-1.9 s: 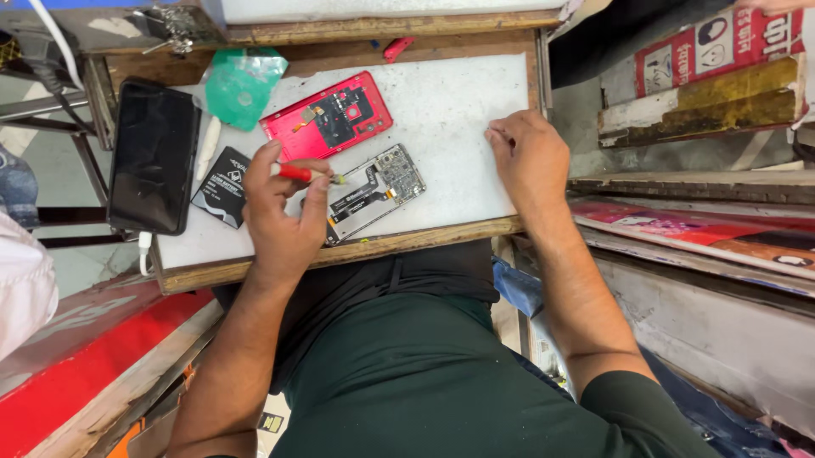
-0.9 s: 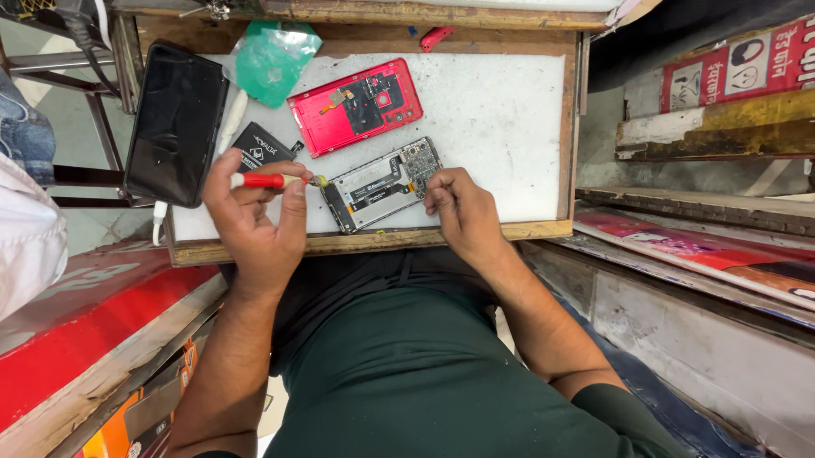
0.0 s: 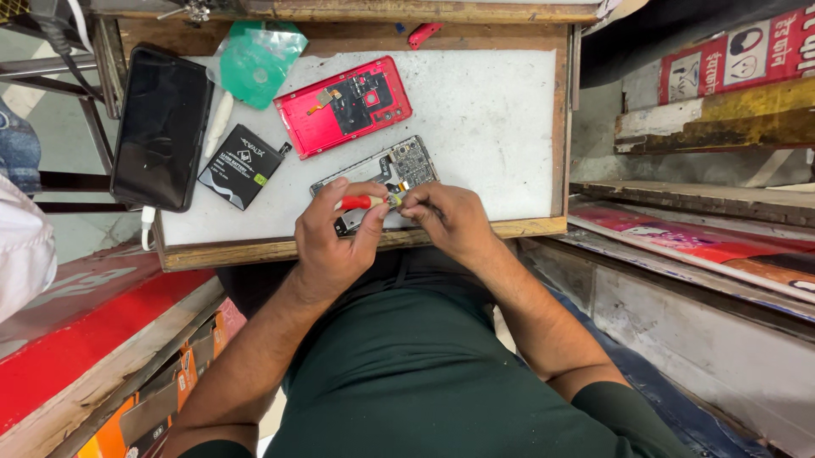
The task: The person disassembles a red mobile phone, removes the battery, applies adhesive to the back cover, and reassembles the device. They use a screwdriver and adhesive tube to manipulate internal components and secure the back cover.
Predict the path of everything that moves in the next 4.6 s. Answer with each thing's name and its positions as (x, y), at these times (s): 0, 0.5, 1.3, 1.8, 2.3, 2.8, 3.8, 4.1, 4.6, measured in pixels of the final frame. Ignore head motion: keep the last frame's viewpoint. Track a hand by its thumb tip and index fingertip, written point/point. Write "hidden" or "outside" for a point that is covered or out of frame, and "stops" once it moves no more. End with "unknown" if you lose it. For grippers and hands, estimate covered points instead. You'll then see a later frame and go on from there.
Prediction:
red-handled screwdriver: (365, 202) (369, 219) (370, 212) (350, 194) (356, 161) (368, 158) hidden hidden hidden
left hand: (379, 215)/(333, 188) (389, 223)/(349, 205) (396, 210)/(350, 193) (377, 190)/(331, 173) (377, 163)/(344, 139) (390, 156)/(366, 125) (387, 158)/(409, 124) (398, 166)/(412, 131) (399, 165)/(411, 134)
right hand: (404, 211)/(410, 204) (403, 216)/(409, 207) (406, 210)/(412, 201) (477, 175)/(463, 164) (459, 168)/(457, 158) stops

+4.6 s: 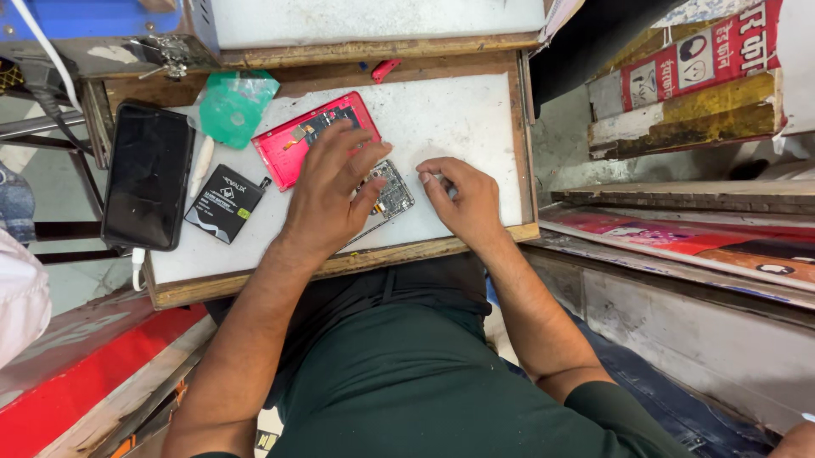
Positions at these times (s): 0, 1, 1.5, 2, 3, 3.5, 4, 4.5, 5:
red-handled screwdriver: hidden hidden (336, 147) hidden hidden (332, 215) (327, 212) (322, 212) (345, 229)
left hand: (373, 178)/(379, 148) (370, 171)/(386, 144) (337, 174)/(324, 127) (324, 251)/(301, 195) (344, 216)/(323, 179) (343, 217)/(331, 194) (336, 214)/(327, 194) (329, 217)/(323, 197) (343, 235)/(341, 218)

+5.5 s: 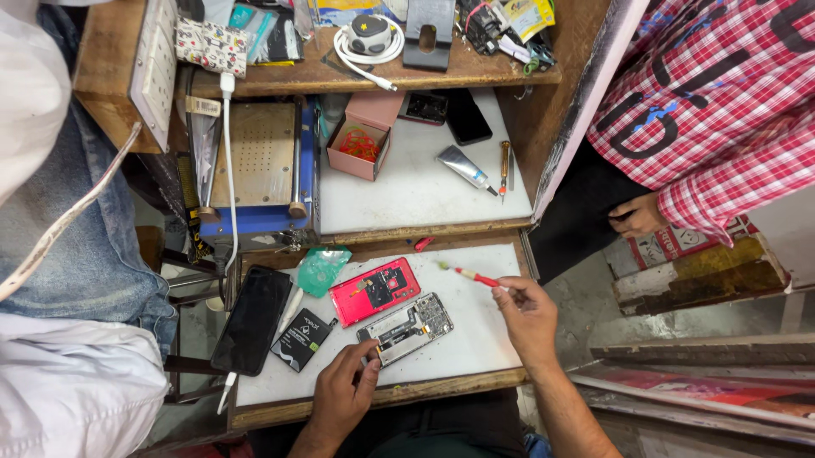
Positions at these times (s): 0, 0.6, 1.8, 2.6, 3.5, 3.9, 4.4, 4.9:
red phone back cover: (376, 291) (376, 291) (389, 291) (381, 289) (400, 297) (409, 294) (359, 281) (353, 296)
left hand: (377, 361)/(374, 339) (339, 335)/(333, 304) (361, 315)/(361, 289) (344, 310)/(351, 296) (359, 324)/(367, 307) (373, 328)/(381, 307) (336, 305)/(338, 286) (319, 308)/(319, 290)
right hand: (493, 292)/(497, 282) (496, 296)/(501, 295) (492, 296)/(493, 291) (492, 297)/(494, 291) (411, 289)/(404, 262) (416, 275)/(413, 254) (414, 279)/(409, 253) (401, 290)/(396, 277)

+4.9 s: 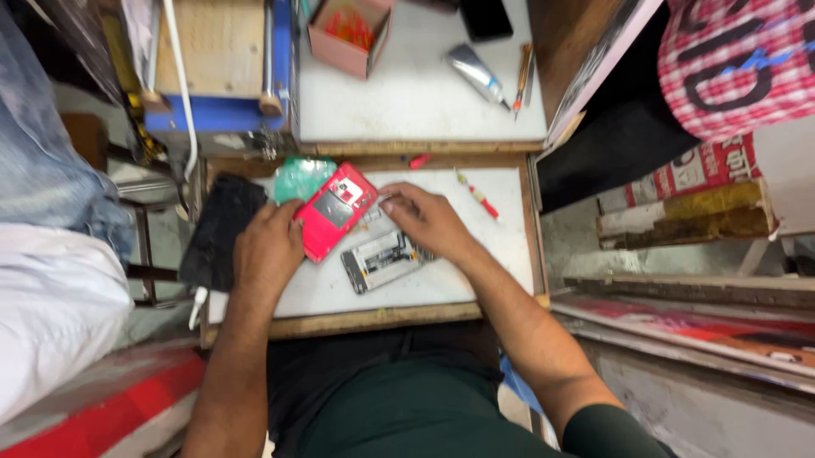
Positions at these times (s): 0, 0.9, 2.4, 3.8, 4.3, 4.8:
red-handled screwdriver: (481, 200) (477, 196) (382, 186) (401, 201) (421, 215) (412, 256)
left hand: (296, 222)/(296, 202) (390, 222)/(389, 217) (398, 194)/(363, 147) (421, 209)/(386, 174) (421, 226)/(413, 205) (418, 261)/(405, 234)
right hand: (390, 209)/(384, 194) (490, 207)/(491, 193) (453, 212)/(447, 203) (425, 228)/(425, 221) (427, 227)/(427, 214) (456, 209)/(446, 208)

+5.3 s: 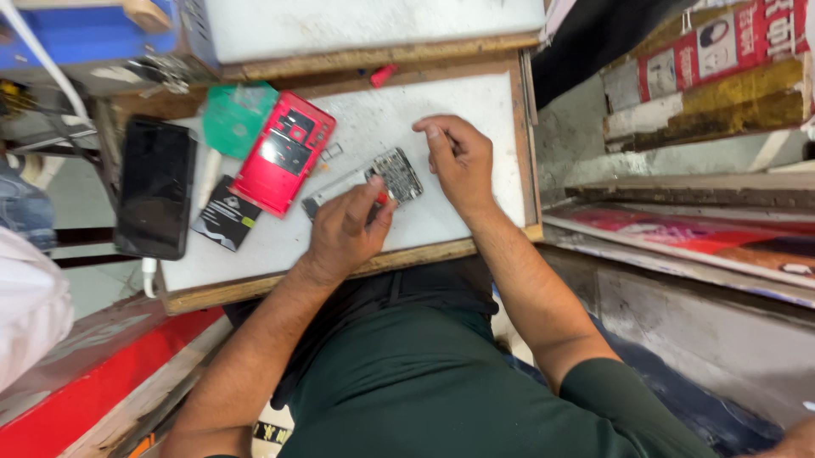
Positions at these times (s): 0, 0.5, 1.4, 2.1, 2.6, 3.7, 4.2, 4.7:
red-handled screwdriver: (382, 197) hidden hidden (409, 204) hidden (341, 22) (297, 5) (297, 5)
small red plastic cover strip: (382, 75) (382, 75) (382, 75) (382, 75) (382, 75) (382, 75) (393, 67) (378, 104)
left hand: (392, 202)/(371, 179) (392, 210)/(418, 193) (402, 211)/(430, 187) (408, 214)/(437, 197) (403, 214)/(437, 196) (335, 65)/(350, 40) (377, 66)/(378, 77) (356, 120)/(352, 124)
right hand: (430, 130)/(420, 129) (466, 112)/(453, 112) (467, 163)/(472, 159) (432, 116)/(434, 110) (433, 104)/(434, 98) (435, 119)/(423, 108) (441, 110)/(428, 104) (444, 98)/(438, 79)

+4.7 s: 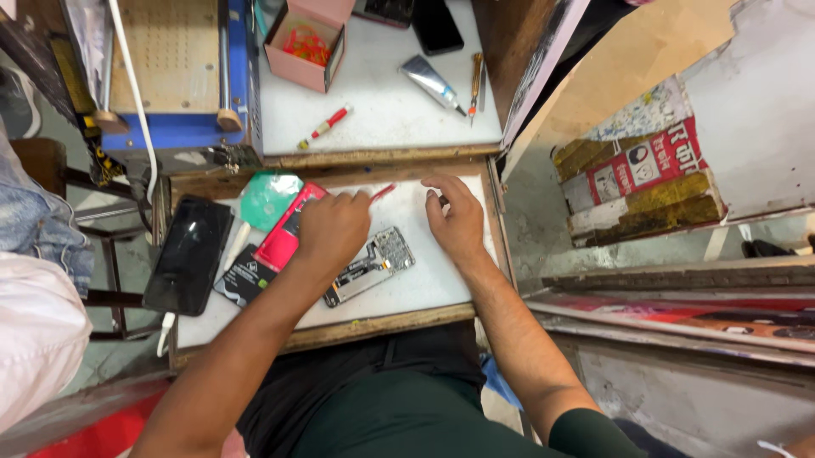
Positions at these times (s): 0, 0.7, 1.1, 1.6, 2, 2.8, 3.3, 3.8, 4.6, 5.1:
adhesive tube: (432, 83) (412, 93) (345, 190) (357, 181) (345, 192) (292, 195) (275, 186) (256, 184) (292, 237) (320, 225)
small red plastic cover strip: (381, 193) (316, 280) (337, 246) (362, 205) (362, 205) (362, 205) (362, 205) (367, 202) (384, 204) (383, 204)
left hand: (363, 205)/(359, 208) (302, 293)/(297, 287) (328, 232)/(323, 225) (353, 204)/(337, 179) (327, 201)/(330, 177) (288, 192)/(295, 198) (262, 183)/(265, 176) (236, 200)/(245, 193) (283, 259)/(275, 239) (312, 247)/(303, 229)
right hand: (432, 190)/(427, 177) (423, 113)/(432, 87) (379, 175)/(361, 170) (375, 179)/(361, 165) (363, 193)/(353, 170) (384, 189)/(379, 173) (386, 213)/(387, 174) (363, 221)/(363, 177) (416, 188)/(376, 182) (413, 189)/(376, 182)

